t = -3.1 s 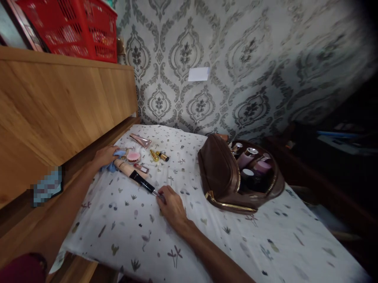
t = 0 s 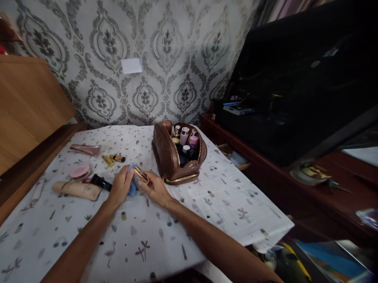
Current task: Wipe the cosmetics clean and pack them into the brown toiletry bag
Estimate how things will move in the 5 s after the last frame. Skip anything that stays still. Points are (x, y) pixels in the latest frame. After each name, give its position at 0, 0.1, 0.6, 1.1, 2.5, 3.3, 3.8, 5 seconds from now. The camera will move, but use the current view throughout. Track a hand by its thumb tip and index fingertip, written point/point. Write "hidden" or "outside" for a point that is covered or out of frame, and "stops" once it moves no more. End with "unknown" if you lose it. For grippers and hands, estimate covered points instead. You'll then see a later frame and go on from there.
blue cleaning cloth: (132, 182) (132, 182) (134, 183) (133, 185) (126, 182) (129, 184) (124, 182) (156, 178)
glittery gold compact case: (140, 175) (142, 175) (143, 176) (145, 172) (139, 174) (143, 173) (139, 178) (169, 158)
left hand: (132, 169)/(137, 170) (134, 171)/(137, 172) (131, 170)/(134, 163) (137, 172)/(139, 166) (130, 170)/(133, 161) (135, 174)/(138, 163) (131, 172)/(133, 163) (164, 162)/(165, 153)
right hand: (138, 182)/(138, 181) (137, 183)/(139, 180) (144, 175)/(146, 175) (149, 169)/(148, 169) (145, 173)/(146, 173) (146, 171)/(145, 170) (143, 177)/(147, 171) (177, 162)/(182, 155)

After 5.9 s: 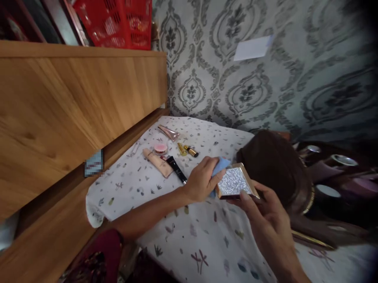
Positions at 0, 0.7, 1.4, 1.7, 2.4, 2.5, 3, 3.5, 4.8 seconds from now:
blue cleaning cloth: (220, 169) (225, 186) (233, 196) (228, 190) (226, 185) (223, 183) (218, 183) (223, 180) (320, 216)
glittery gold compact case: (235, 182) (229, 194) (234, 203) (232, 198) (226, 199) (225, 199) (231, 196) (232, 191) outside
left hand: (226, 170)/(228, 163) (232, 203)/(229, 179) (228, 195)/(239, 191) (226, 190)/(231, 178) (230, 184)/(229, 183) (227, 181)/(226, 183) (225, 177)/(226, 177) (228, 186)/(220, 167) (343, 231)/(334, 220)
right hand: (240, 191)/(244, 180) (237, 194)/(230, 191) (246, 202)/(234, 196) (243, 204)/(237, 196) (234, 206)/(234, 192) (235, 206)/(234, 193) (231, 206)/(236, 191) (242, 200)/(241, 189) unknown

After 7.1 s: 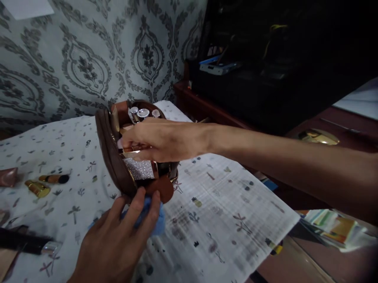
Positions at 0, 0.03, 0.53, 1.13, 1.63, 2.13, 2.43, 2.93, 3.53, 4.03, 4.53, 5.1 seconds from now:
blue cleaning cloth: (151, 218) (150, 218) (150, 221) (145, 224) (137, 219) (123, 210) (115, 205) (122, 208) (108, 220) (104, 221) (57, 232) outside
glittery gold compact case: (139, 164) (138, 164) (142, 177) hidden hidden (145, 175) stops
black tube with silver cap: (25, 242) (25, 242) (25, 242) (25, 242) (25, 242) (25, 242) (25, 242) (25, 242) (25, 242) (25, 242) (25, 242) (35, 225)
brown leather toiletry bag: (137, 153) (137, 153) (137, 153) (139, 157) (141, 154) (142, 151) (142, 154) (141, 155) (141, 155) (140, 160) (130, 161) (130, 161)
left hand: (129, 222)/(157, 197) (130, 223)/(157, 197) (130, 222)/(156, 197) (128, 224)/(152, 200) (128, 231)/(147, 202) unknown
right hand: (137, 156)/(130, 158) (136, 156)/(130, 157) (146, 174)/(147, 179) (155, 189)/(138, 177) (157, 188)/(142, 177) (158, 187)/(143, 179) (161, 185)/(143, 180) (170, 187)/(152, 178) (171, 186)/(154, 177) (171, 185)/(148, 179) (81, 274)/outside (53, 244)/(49, 247)

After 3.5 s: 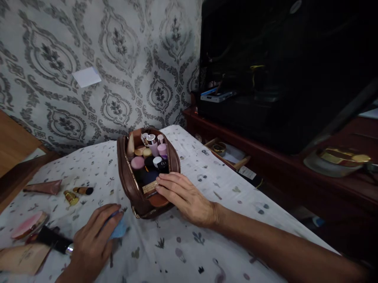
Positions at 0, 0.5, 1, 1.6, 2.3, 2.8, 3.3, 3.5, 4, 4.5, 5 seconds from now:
blue cleaning cloth: (118, 226) (115, 229) (78, 235) (19, 237) (44, 233) (39, 223) (82, 227) (85, 224) (81, 222) (70, 225) (65, 234)
black tube with silver cap: (56, 241) (56, 241) (56, 241) (66, 226) (74, 218) (74, 217) (83, 219) (87, 220) (96, 222) (91, 220) (90, 223)
brown leather toiletry bag: (148, 171) (146, 173) (140, 174) stops
left hand: (102, 229)/(122, 217) (98, 231)/(114, 224) (59, 242)/(77, 228) (3, 249)/(18, 237) (34, 242)/(50, 231) (34, 228)/(47, 213) (73, 231)/(86, 213) (77, 230)/(90, 213) (68, 230)/(83, 212) (65, 229)/(75, 208) (73, 234)/(78, 230)
right hand: (169, 196)/(156, 188) (168, 194)/(148, 185) (94, 258)/(63, 270) (74, 246)/(70, 249) (82, 241)/(72, 246) (85, 237)/(74, 236) (88, 232)/(89, 224) (89, 232)/(91, 223) (95, 236)/(94, 232) (89, 224)/(93, 222) (82, 217)/(93, 221)

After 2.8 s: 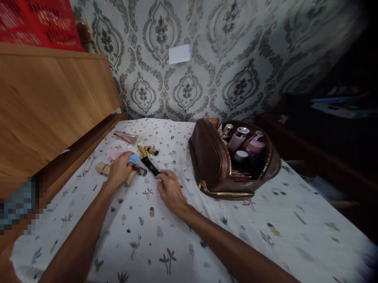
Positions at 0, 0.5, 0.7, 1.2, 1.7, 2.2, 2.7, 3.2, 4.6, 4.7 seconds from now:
blue cleaning cloth: (131, 159) (158, 176) (158, 175) (154, 172) (153, 170) (154, 175) (149, 172) (142, 169) (168, 171) (191, 169)
black tube with silver cap: (151, 167) (155, 171) (157, 173) (162, 178) (166, 175) (170, 176) (160, 178) (158, 176) (263, 117) (270, 118)
left hand: (130, 161)/(135, 155) (154, 176)/(161, 168) (154, 177)/(161, 170) (147, 173)/(155, 166) (150, 172)/(156, 161) (162, 178)/(159, 177) (154, 164)/(149, 173) (145, 156)/(143, 174) (171, 171)/(173, 167) (186, 169)/(199, 160)
right hand: (161, 184)/(154, 179) (162, 182)/(161, 176) (162, 182)/(162, 177) (172, 187)/(170, 184) (182, 177)/(178, 177) (185, 170)/(182, 177) (180, 178)/(182, 179) (177, 182)/(179, 183) (293, 115)/(292, 109) (301, 115)/(299, 109)

